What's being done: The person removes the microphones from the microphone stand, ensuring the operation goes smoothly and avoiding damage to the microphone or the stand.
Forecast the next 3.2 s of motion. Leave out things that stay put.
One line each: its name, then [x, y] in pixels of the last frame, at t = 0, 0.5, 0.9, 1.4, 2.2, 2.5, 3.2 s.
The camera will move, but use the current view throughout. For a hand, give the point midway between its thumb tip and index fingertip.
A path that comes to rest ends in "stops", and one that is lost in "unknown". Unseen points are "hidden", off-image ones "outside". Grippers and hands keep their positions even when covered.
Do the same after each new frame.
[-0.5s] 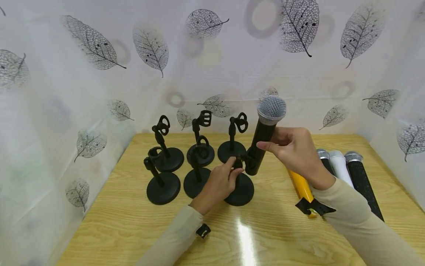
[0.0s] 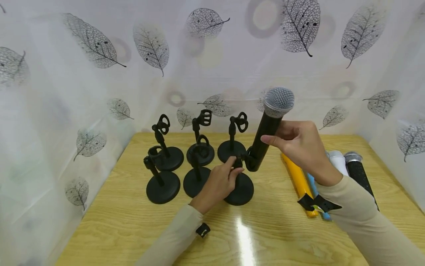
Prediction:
black microphone with silver mesh head: [268, 129] [274, 124] [283, 117] [300, 104] [302, 131] [288, 152] [279, 171]
left hand: [241, 168] [241, 168] [241, 168] [241, 167] [241, 165] [241, 166] [226, 198]
right hand: [263, 135] [270, 130] [278, 123] [296, 110] [299, 130] [287, 143] [276, 166]

